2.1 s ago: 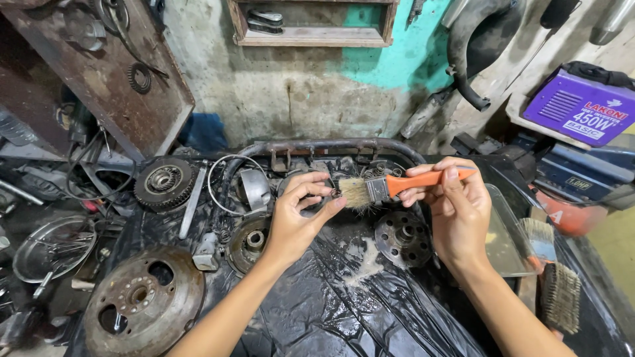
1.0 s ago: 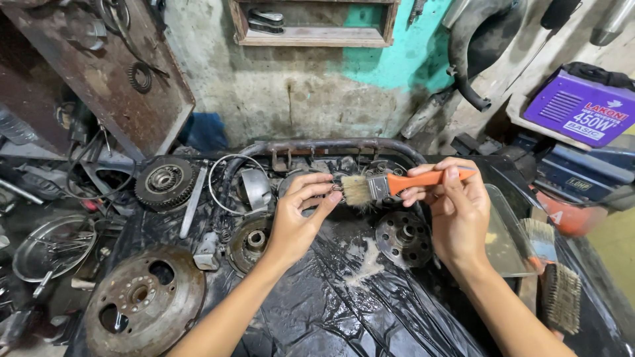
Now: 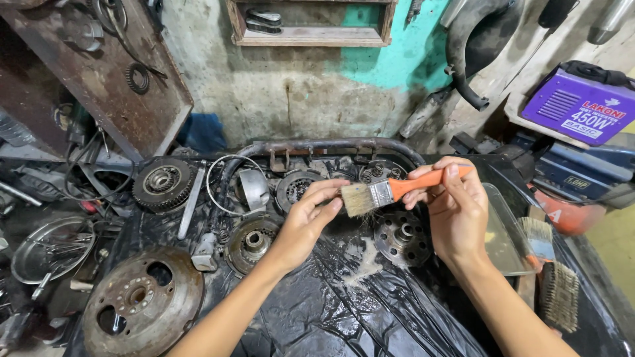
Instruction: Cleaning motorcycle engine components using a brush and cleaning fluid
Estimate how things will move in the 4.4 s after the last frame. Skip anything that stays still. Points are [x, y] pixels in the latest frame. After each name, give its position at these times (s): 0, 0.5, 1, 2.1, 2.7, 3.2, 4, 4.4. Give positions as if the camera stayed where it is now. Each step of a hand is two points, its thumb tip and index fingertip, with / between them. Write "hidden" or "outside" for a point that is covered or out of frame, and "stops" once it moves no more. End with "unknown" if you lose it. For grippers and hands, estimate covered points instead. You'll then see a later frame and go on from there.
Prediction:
left hand: [340, 201]/[351, 193] [344, 202]/[342, 194] [338, 198]/[339, 193] [344, 202]/[339, 194] [337, 199]/[341, 193] [335, 198]/[338, 193] [343, 203]/[340, 197] [340, 199]/[334, 190]

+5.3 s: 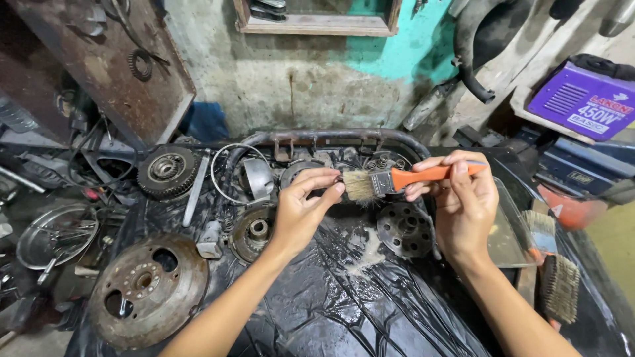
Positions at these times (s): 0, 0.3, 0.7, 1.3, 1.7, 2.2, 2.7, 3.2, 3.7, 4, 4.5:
right hand: [464, 162]/[451, 162] [466, 157]/[454, 157] [465, 156]/[452, 157] [463, 156]/[450, 158] [461, 157]/[446, 159] [464, 154]/[450, 155] [462, 154]/[448, 155] [459, 156]/[445, 159] [465, 157]/[451, 157] [467, 159]/[453, 159] [471, 151]/[457, 149]

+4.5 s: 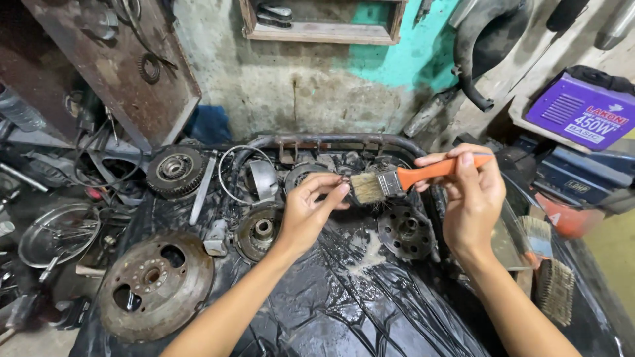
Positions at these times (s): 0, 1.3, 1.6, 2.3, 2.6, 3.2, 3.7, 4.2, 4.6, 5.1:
orange-handled paintbrush: [415, 176] [413, 185] [412, 184] [411, 185] [414, 182] [416, 183] [416, 182] [423, 182] [417, 187] [416, 194]
small metal coil spring: [345, 181] [349, 189] [349, 188] [349, 188] [349, 189] [351, 188] [348, 188] [352, 198] [347, 199] [346, 196]
left hand: [347, 188]/[345, 179] [352, 194]/[351, 189] [352, 194]/[351, 189] [351, 194]/[350, 189] [351, 196]/[350, 190] [353, 196]/[351, 190] [349, 196]/[349, 190] [351, 202]/[350, 193] [351, 202]/[355, 194] [347, 198]/[354, 188]
right hand: [470, 156]/[458, 154] [460, 166]/[447, 167] [460, 168]/[447, 167] [459, 168]/[446, 168] [462, 169]/[449, 168] [467, 167]/[453, 166] [468, 167]/[454, 167] [474, 166]/[460, 165] [463, 166]/[451, 165] [468, 179]/[457, 177]

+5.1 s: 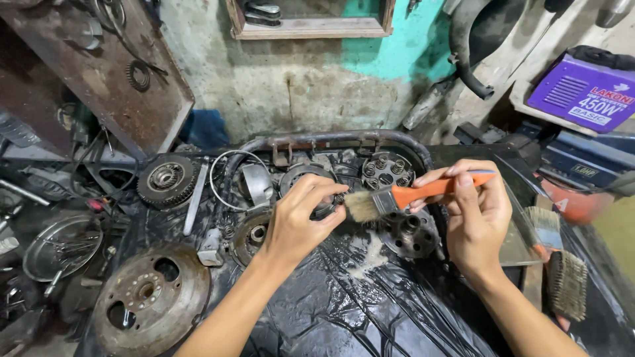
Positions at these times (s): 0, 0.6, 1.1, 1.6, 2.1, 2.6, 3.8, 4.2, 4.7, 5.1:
orange-handled paintbrush: [413, 193] [412, 191] [413, 193] [412, 190] [413, 190] [419, 203] [424, 195] [431, 186] stops
right hand: [467, 174]/[455, 173] [466, 177]/[456, 177] [466, 175]/[457, 175] [462, 173]/[455, 172] [467, 172]/[459, 172] [474, 194]/[469, 190] [478, 182]/[471, 182] [484, 179]/[479, 177] [483, 177]/[477, 174] [480, 172]/[474, 171]

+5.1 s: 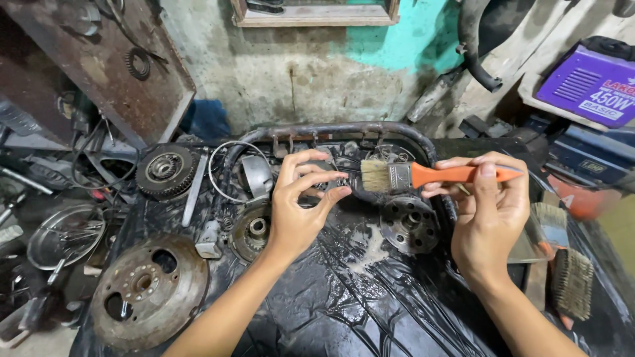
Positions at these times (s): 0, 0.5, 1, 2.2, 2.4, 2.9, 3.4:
right hand: [489, 166]/[482, 166] [483, 166]/[477, 163] [481, 165]/[469, 163] [476, 164]/[463, 166] stops

